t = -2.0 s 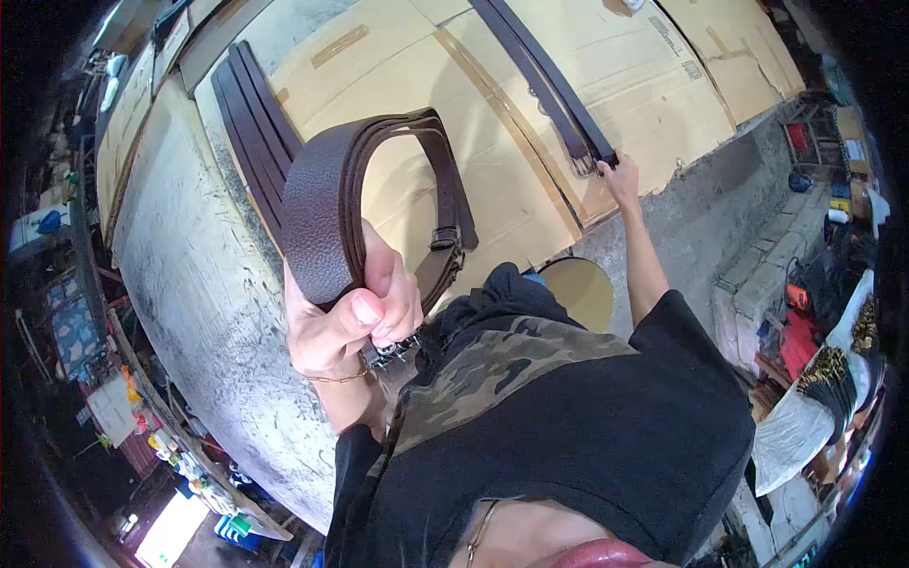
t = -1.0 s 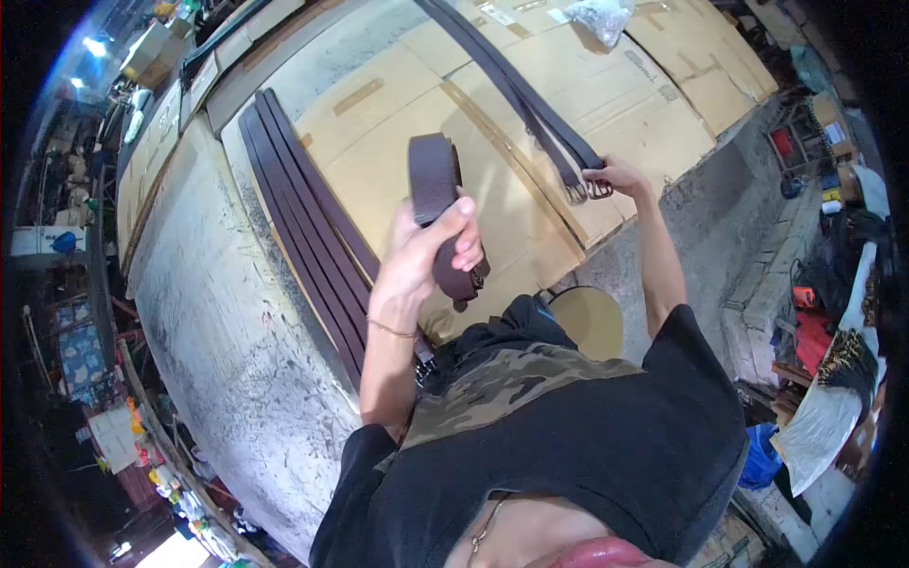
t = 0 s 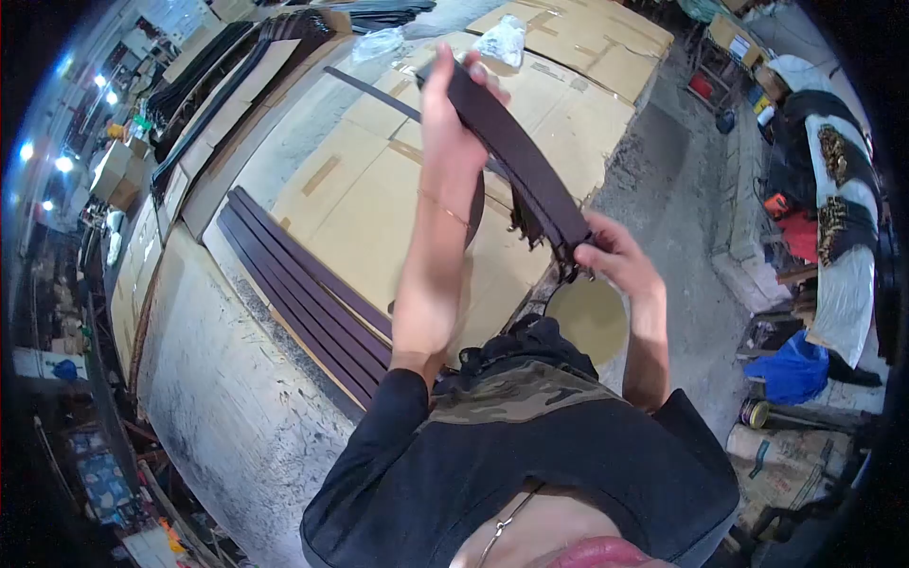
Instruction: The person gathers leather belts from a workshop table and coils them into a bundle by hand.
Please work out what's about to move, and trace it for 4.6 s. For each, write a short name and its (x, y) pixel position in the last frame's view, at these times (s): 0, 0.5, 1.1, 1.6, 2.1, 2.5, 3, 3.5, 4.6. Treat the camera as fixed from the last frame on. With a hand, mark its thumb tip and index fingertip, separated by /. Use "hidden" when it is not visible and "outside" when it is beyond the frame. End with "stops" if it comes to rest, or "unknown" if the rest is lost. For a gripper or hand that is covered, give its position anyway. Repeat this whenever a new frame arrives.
bundle of brown leather belts: (490, 159) (391, 65) (352, 66) (332, 63) (441, 30) (400, 65) (358, 61) (347, 76) (191, 208)
pair of brown leather belts: (497, 128) (546, 88) hidden hidden hidden hidden hidden hidden hidden
left hand: (435, 45)/(478, 58) outside outside outside outside outside (297, 38)/(387, 54) (355, 104)/(349, 96) unknown
right hand: (572, 250)/(558, 219) (569, 197)/(550, 174) (503, 141)/(496, 104) (501, 147)/(490, 111) (478, 121)/(436, 87) (463, 86)/(388, 119) (356, 178)/(365, 168) (399, 106)/(401, 87) (382, 222)/(361, 219)

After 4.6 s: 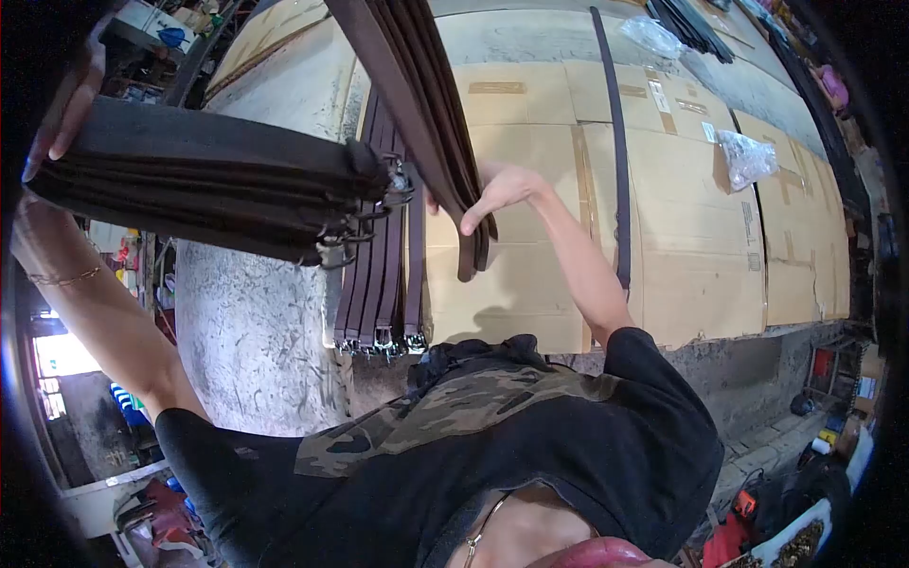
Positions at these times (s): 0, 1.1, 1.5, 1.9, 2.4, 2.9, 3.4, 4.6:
bundle of brown leather belts: (213, 170) (388, 263) (495, 387) (507, 465) (508, 473) outside outside (301, 550)
single brown leather belt: (619, 139) (577, 201) (407, 470) (454, 538) hidden hidden hidden hidden
right hand: (457, 233)/(446, 207) (649, 241)/(639, 236) (459, 485)/(473, 436) (461, 500)/(474, 486) (536, 487)/(569, 490) outside outside (369, 552)/(331, 482)

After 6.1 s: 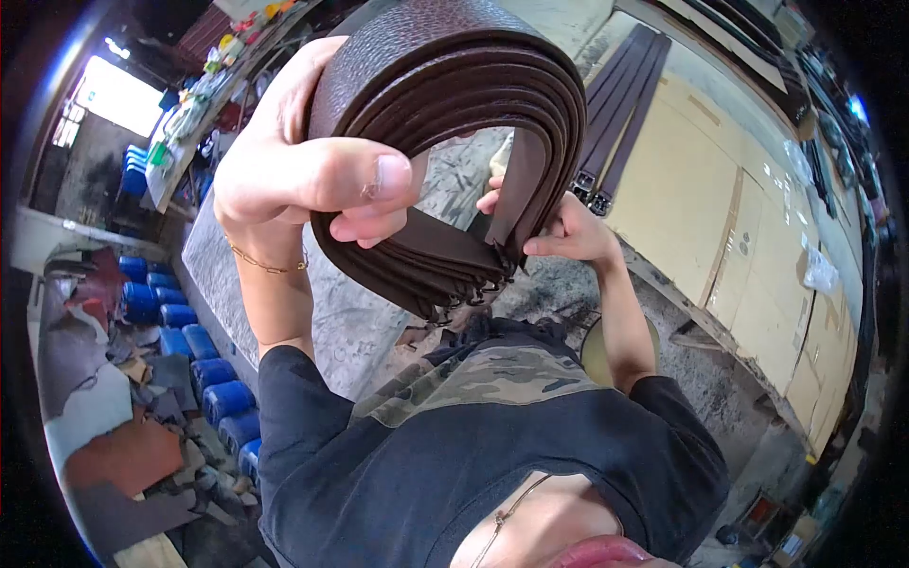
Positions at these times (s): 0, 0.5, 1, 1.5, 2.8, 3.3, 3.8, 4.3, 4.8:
bundle of brown leather belts: (454, 78) (415, 106) (434, 125) (441, 140) (430, 90) (460, 54) (492, 52) (512, 85) (485, 220)
left hand: (375, 178)/(445, 78) (340, 203)/(382, 104) (385, 202)/(407, 149) (407, 213)/(407, 195) (459, 198)/(452, 162) (472, 197)/(471, 171) (468, 211)/(477, 182) (396, 215)/(477, 177) (450, 259)/(446, 247)
right hand: (522, 264)/(497, 194) (497, 245)/(474, 200) (495, 232)/(494, 189) (490, 192)/(487, 160) (451, 52)/outside (483, 48)/outside (528, 51)/outside (521, 98)/(523, 41) (500, 235)/(505, 203)

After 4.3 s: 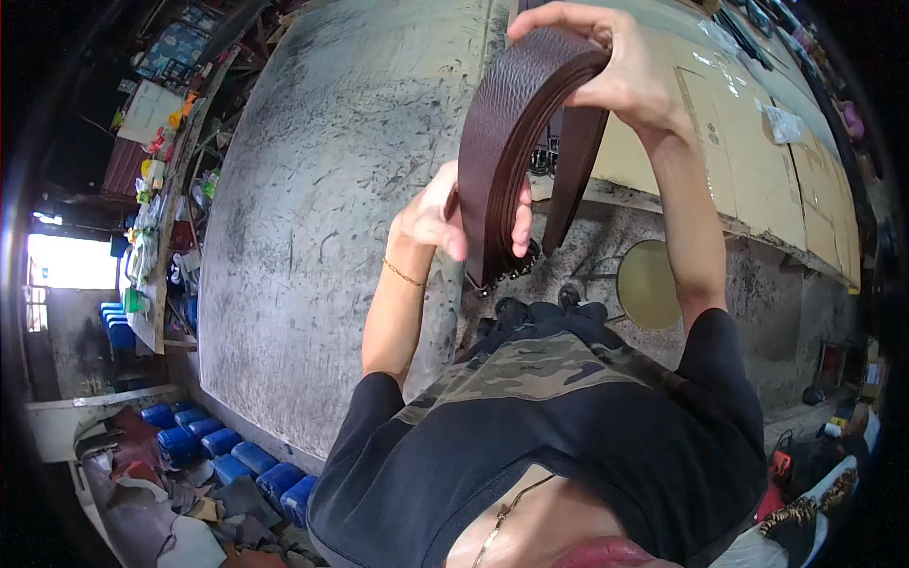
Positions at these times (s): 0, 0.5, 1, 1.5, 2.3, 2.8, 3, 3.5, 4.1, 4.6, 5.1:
bundle of brown leather belts: (533, 85) (521, 227) (516, 212) (514, 192) (504, 200) (521, 225) (557, 239) (658, 365) (680, 475) (696, 453) (721, 433)
stack of brown buckled belts: (580, 155) (580, 155) (580, 155) (588, 29) (623, 5) (707, 89) (741, 173) (707, 479) outside outside hidden
left hand: (474, 263)/(525, 190) (515, 279)/(506, 270) (525, 256)/(514, 250) (543, 228)/(536, 230) (524, 225)/(520, 229) (548, 250)/(535, 253) (583, 257)/(567, 267) (656, 354)/(663, 378) (691, 428)/(699, 442) (716, 444)/(708, 447) (734, 466)/(720, 457)
right hand: (542, 96)/(515, 37) (534, 233)/(524, 201) (585, 124)/(583, 126) (566, 114)/(582, 109) (620, 95)/(613, 100) (727, 134)/(706, 119) (752, 210)/(730, 178) (701, 408)/(694, 393) (673, 509)/(672, 492) (674, 502)/(682, 476) (671, 480)/(702, 470)

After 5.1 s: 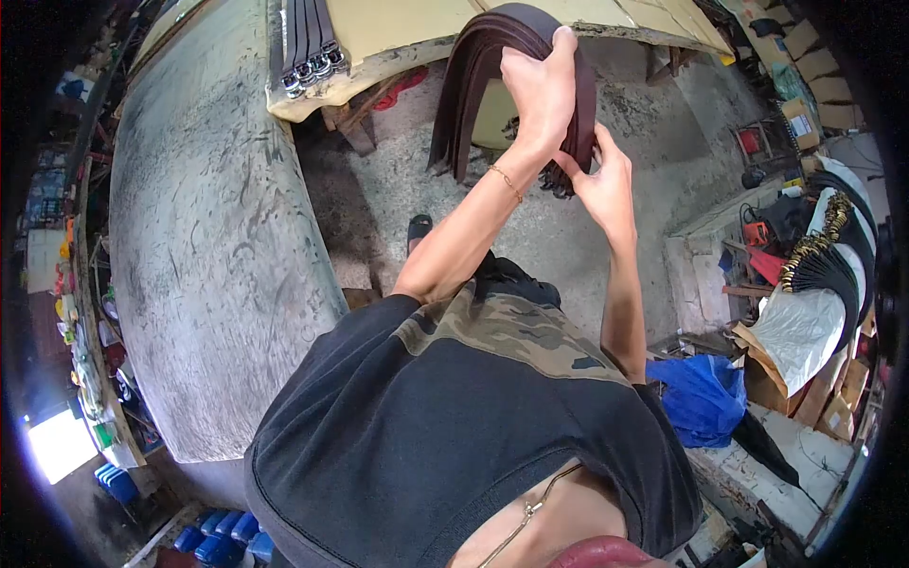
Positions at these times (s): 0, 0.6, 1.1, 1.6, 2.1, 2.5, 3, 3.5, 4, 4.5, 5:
bundle of brown leather belts: (511, 31) (508, 15) outside (480, 27) (517, 330) (492, 553) outside outside outside (150, 526) (97, 452)
left hand: (562, 35)/(551, 58) (571, 12)/(551, 30) outside/(515, 6) (531, 57)/(499, 49) (584, 381)/(550, 345) (534, 564)/(501, 545) outside outside outside (157, 531)/(152, 526) (101, 455)/(99, 450)
right hand: (555, 153)/(580, 117) (549, 127)/(571, 105) (501, 99)/(525, 72) (511, 65)/(502, 9) (548, 287)/(484, 305) (499, 536)/(477, 546) outside outside outside (152, 526)/(143, 523) (99, 455)/(91, 449)

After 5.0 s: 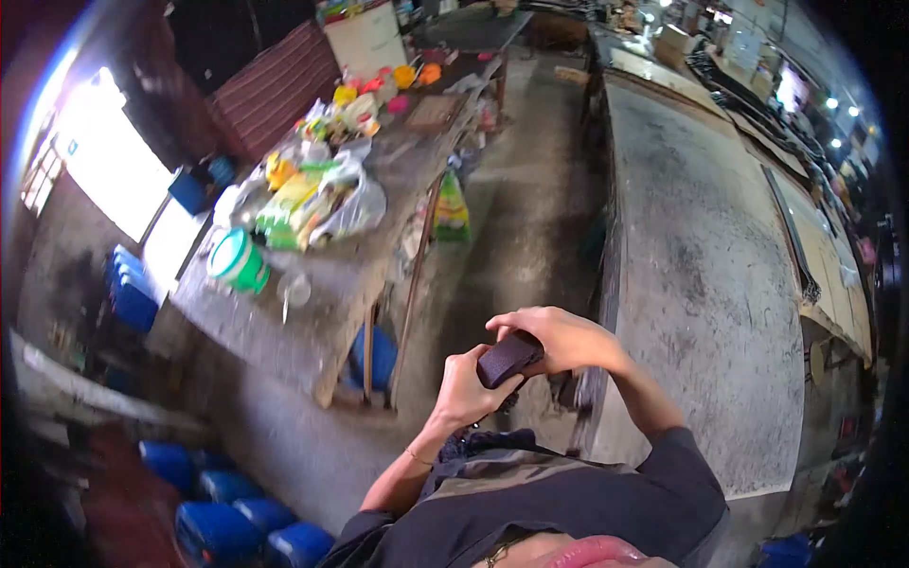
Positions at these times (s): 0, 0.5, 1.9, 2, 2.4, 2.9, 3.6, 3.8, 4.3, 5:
bundle of brown leather belts: (508, 358) (505, 120) (526, 12) (527, 10) (535, 7) (545, 9) (557, 7) outside outside (600, 6)
left hand: (518, 378)/(503, 357) (504, 116)/(498, 115) (528, 11)/(525, 12) (529, 10)/(526, 11) (537, 7)/(535, 8) outside/(544, 0) outside outside outside outside
right hand: (530, 376)/(498, 329) (583, 53)/(577, 26) (539, 23)/(538, 26) (536, 23)/(535, 26) (547, 22)/(546, 24) (554, 19)/(548, 21) (565, 18)/(560, 17) (565, 13)/(565, 17) (571, 1)/(572, 1) (597, 12)/(599, 13)

